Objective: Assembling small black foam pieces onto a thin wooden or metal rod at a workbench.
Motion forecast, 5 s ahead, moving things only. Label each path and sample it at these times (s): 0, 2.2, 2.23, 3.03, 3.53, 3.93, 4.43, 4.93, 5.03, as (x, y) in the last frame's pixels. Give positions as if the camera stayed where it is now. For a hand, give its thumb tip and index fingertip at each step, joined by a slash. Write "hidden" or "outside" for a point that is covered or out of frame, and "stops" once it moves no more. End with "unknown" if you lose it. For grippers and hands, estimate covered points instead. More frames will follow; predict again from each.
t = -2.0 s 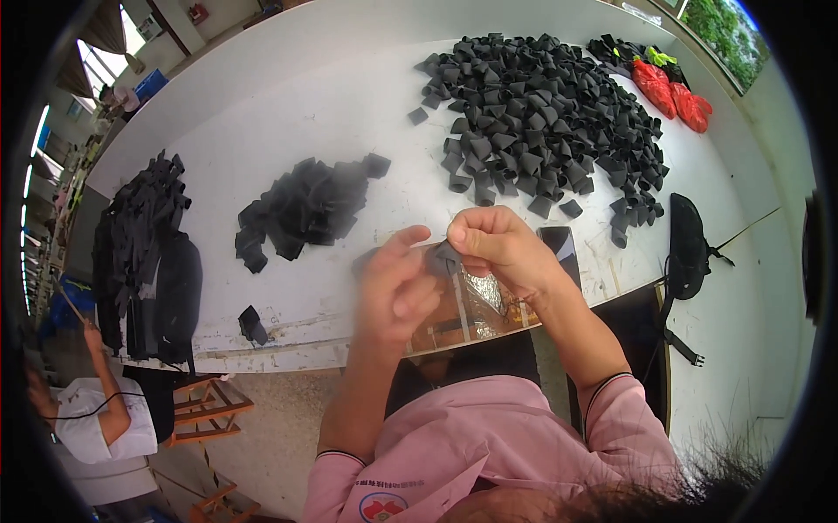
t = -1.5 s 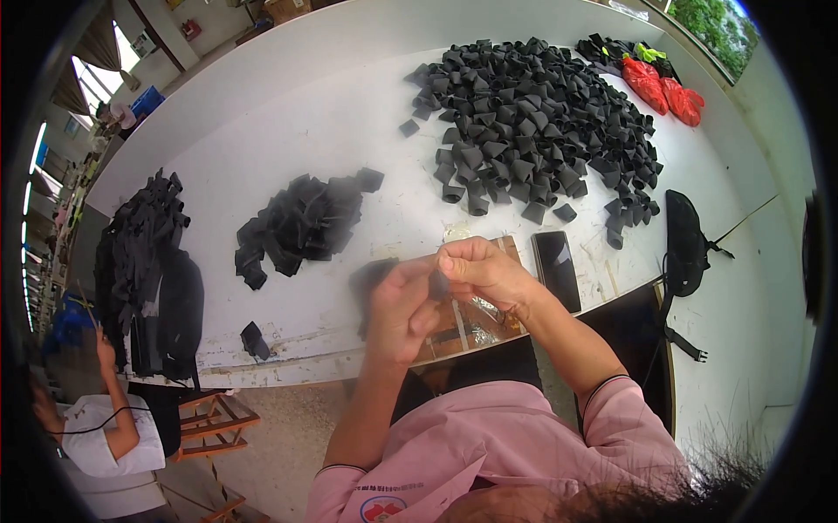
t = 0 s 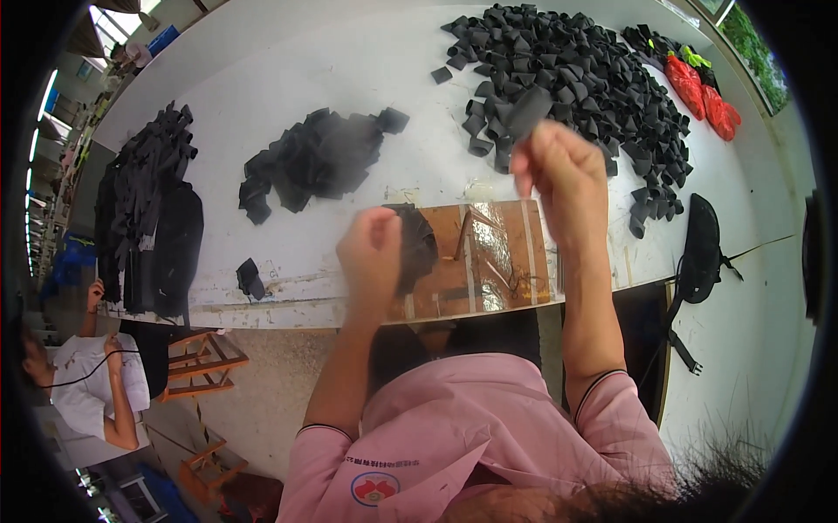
small black fabric piece: hidden (407, 276) (407, 276) (424, 281) (446, 281) (451, 292) (465, 209) (460, 239) (461, 235)
left hand: (394, 221)/(391, 216) (388, 281)/(392, 280) (388, 281)/(392, 280) (411, 280)/(405, 277) (441, 291)/(439, 271) (438, 293)/(438, 284) (433, 201)/(446, 183) (442, 231)/(448, 208) (445, 226)/(450, 207)
right hand: (526, 146)/(512, 145) (412, 272)/(406, 278) (412, 272)/(406, 278) (426, 281)/(424, 276) (457, 270)/(453, 274) (463, 281)/(466, 296) (481, 176)/(483, 204) (467, 212)/(468, 233) (473, 208)/(471, 230)

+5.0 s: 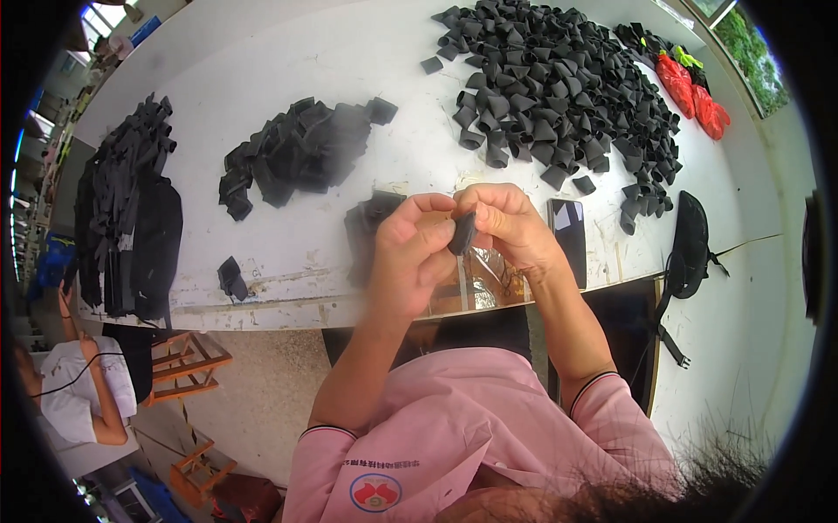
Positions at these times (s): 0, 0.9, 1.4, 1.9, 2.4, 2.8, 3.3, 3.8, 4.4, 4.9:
small black fabric piece: (461, 233) (441, 236) (438, 220) (546, 75) hidden hidden hidden hidden hidden hidden
small black fabric piece: hidden hidden hidden hidden hidden (412, 272) (423, 278) (434, 275) (449, 277) (459, 283)
left hand: (444, 224)/(449, 203) (408, 230)/(412, 220) (439, 231)/(435, 220) (377, 190)/(367, 185) (367, 209)/(369, 199) (382, 265)/(388, 261) (404, 283)/(403, 277) (433, 288)/(427, 279) (442, 291)/(439, 269) (450, 283)/(451, 279)
right hand: (475, 205)/(472, 228) (458, 239)/(466, 224) (463, 235)/(471, 223) (559, 106)/(529, 115) (414, 298)/(420, 280) (420, 284)/(420, 267) (419, 302)/(432, 267) (436, 289)/(445, 277) (454, 272)/(450, 272) (467, 273)/(472, 287)

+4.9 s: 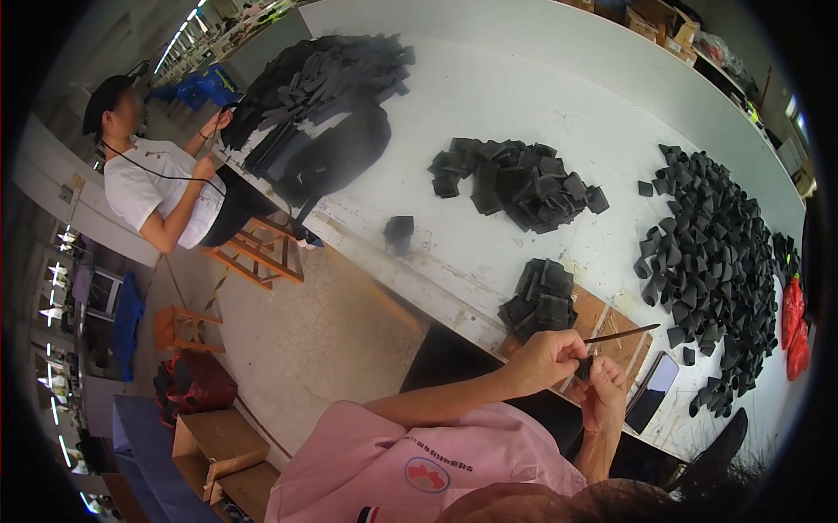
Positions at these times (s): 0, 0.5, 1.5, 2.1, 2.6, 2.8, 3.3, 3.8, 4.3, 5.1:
small black fabric piece: (584, 367) (580, 404) (636, 327) (625, 332) (638, 329) (634, 330) (621, 319) (631, 320) hidden hidden
left hand: (577, 363)/(581, 361) (572, 398)/(577, 390) (624, 305)/(637, 296) (610, 323)/(618, 319) (635, 327)/(642, 313) (631, 327)/(639, 315) (604, 304)/(613, 298) (618, 309)/(624, 301) (539, 303)/(536, 294) (568, 350)/(568, 354)
right hand: (597, 363)/(590, 376) (601, 387)/(586, 390) (662, 315)/(645, 333) (642, 319)/(625, 337) (616, 342)/(645, 333) (616, 344)/(641, 341) (629, 334)/(637, 331) (636, 334)/(642, 336) (586, 366)/(575, 366) (587, 357)/(577, 358)

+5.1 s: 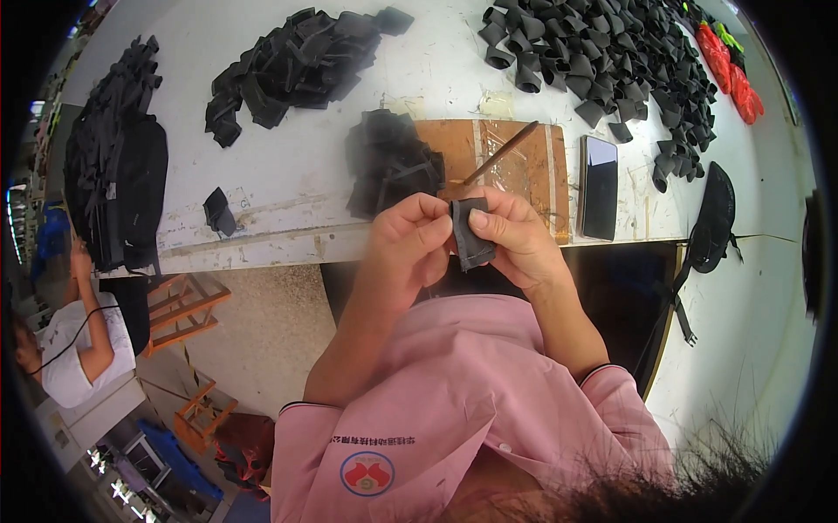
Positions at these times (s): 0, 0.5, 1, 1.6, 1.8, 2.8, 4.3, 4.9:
small black fabric piece: (471, 233) (448, 220) (453, 205) (506, 240) (488, 221) (465, 211) (487, 160) (478, 141)
left hand: (439, 218)/(447, 220) (440, 222)/(438, 225) (440, 213)/(431, 207) (420, 207)/(422, 204) (474, 236)/(454, 214) (455, 221)/(448, 200) (472, 139)/(457, 78) (424, 141)/(435, 124)
right hand: (475, 210)/(463, 215) (469, 211)/(491, 194) (468, 225)/(473, 215) (524, 224)/(518, 233) (505, 218)/(504, 223) (490, 200)/(479, 200) (503, 125)/(492, 152) (498, 174)/(503, 140)

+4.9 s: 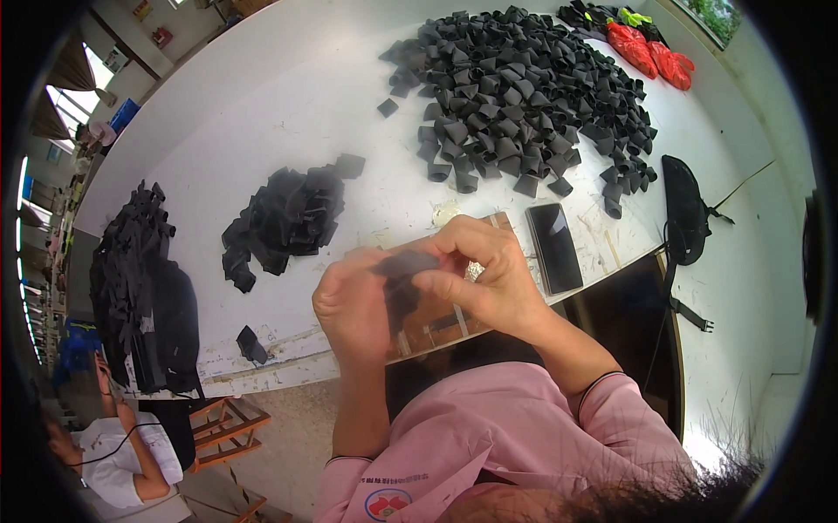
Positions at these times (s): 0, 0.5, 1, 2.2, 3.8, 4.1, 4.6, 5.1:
small black fabric piece: (407, 267) (423, 258) (419, 265) (432, 266) hidden hidden hidden hidden
small black fabric piece: hidden hidden hidden hidden hidden (403, 284) (418, 319) (425, 335)
left hand: (372, 278)/(376, 265) (408, 265)/(414, 245) (397, 274)/(393, 243) (421, 274)/(423, 253) (383, 276)/(379, 272) (395, 286)/(395, 279) (392, 328)/(388, 310) (410, 327)/(412, 326)
right hand: (428, 284)/(425, 259) (440, 287)/(439, 268) (435, 276)/(444, 262) (433, 280)/(431, 261) (465, 228)/(459, 227) (429, 335)/(429, 336) (422, 294)/(414, 298) (424, 319)/(425, 315)

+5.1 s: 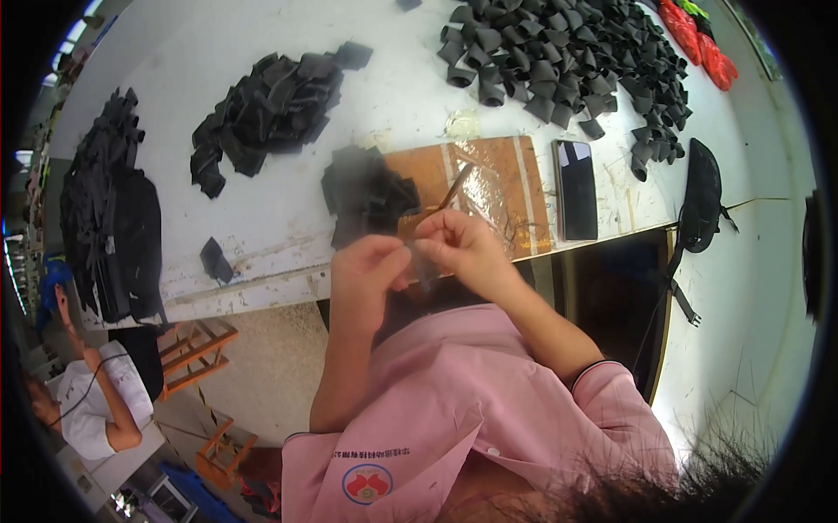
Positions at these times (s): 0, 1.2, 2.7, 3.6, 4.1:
small black fabric piece: (422, 263) (451, 231) (427, 182) (444, 171) (493, 181)
left hand: (405, 252)/(408, 250) (426, 232)/(426, 224) (378, 178)/(387, 172) (428, 178)/(422, 171) (458, 227)/(444, 198)
right hand: (423, 244)/(424, 238) (474, 210)/(470, 232) (457, 186)/(461, 166) (447, 182)/(452, 170) (518, 184)/(501, 214)

